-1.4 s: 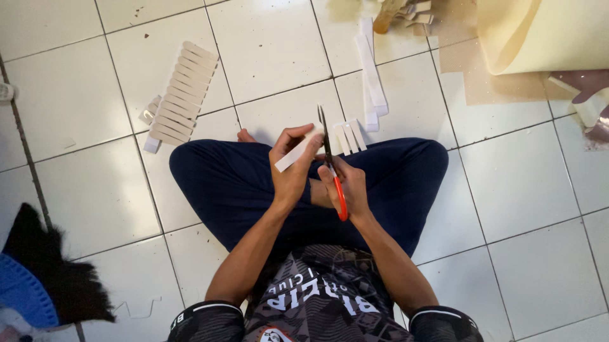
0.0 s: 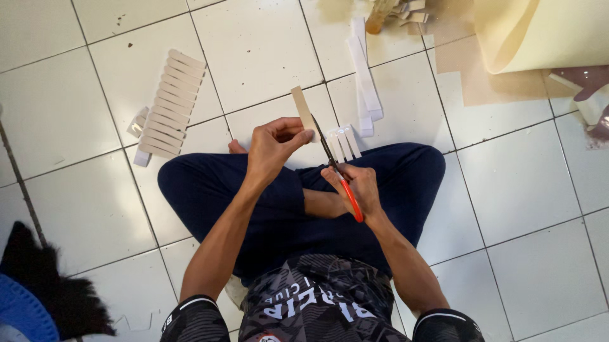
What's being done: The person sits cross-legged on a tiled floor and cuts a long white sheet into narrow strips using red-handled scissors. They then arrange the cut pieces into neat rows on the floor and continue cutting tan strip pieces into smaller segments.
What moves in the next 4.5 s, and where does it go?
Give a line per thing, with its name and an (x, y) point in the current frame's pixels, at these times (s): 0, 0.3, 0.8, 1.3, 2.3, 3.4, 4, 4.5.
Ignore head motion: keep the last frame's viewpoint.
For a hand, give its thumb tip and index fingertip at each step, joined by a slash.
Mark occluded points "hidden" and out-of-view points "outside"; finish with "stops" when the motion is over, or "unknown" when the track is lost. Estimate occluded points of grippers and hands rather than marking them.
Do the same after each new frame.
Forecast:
red-handled scissors: (338, 171) (388, 167) (391, 182) (372, 176) (323, 180) (334, 182) (335, 173) (332, 177)
tan strip: (304, 112) (350, 108) (421, 105) stops
tan strip: (335, 147) (335, 147) (335, 147) (331, 149) (295, 195) (291, 194) (287, 170) (284, 130)
tan strip: (344, 145) (344, 145) (344, 145) (336, 147) (316, 154) (332, 140) stops
tan strip: (353, 143) (353, 143) (346, 144) (341, 145) (334, 152) (338, 142) stops
left hand: (309, 133)/(308, 124) (342, 126)/(342, 116) (404, 111)/(399, 97) (324, 144)/(319, 130) (293, 151)/(290, 136) (308, 160)/(307, 145) (314, 155)/(309, 139) (300, 144)/(289, 132)
right hand: (323, 171)/(332, 175) (381, 170)/(369, 175) (390, 184)/(373, 186) (362, 176)/(361, 177) (308, 187)/(306, 179) (323, 187)/(321, 179) (320, 172)/(318, 160) (318, 178)/(320, 173)

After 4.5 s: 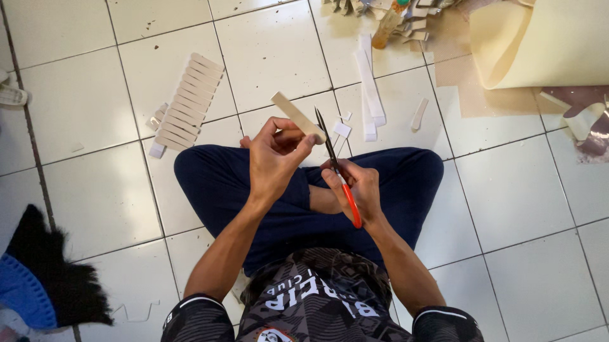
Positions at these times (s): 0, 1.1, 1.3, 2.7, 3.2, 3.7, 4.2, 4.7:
red-handled scissors: (338, 171) (389, 204) (388, 202) (333, 173) (336, 171) stops
tan strip: (298, 118) (410, 115) (409, 117) (417, 113) stops
tan strip: (335, 140) (335, 140) (335, 140) (323, 161) (313, 164) (311, 169) (298, 150) (293, 127)
tan strip: (343, 142) (343, 142) (343, 142) (333, 141) (336, 130) stops
left hand: (310, 137)/(300, 126) (417, 131)/(415, 122) (411, 130)/(405, 122) (316, 139)/(311, 128) (313, 141)/(311, 126) (318, 148)/(314, 135) (319, 137)/(315, 129) (312, 137)/(295, 124)
right hand: (325, 171)/(326, 168) (386, 204)/(370, 206) (386, 203)/(369, 205) (318, 176)/(317, 164) (322, 174)/(323, 164) (326, 172)/(325, 165) (322, 163)/(324, 157) (323, 166)/(322, 165)

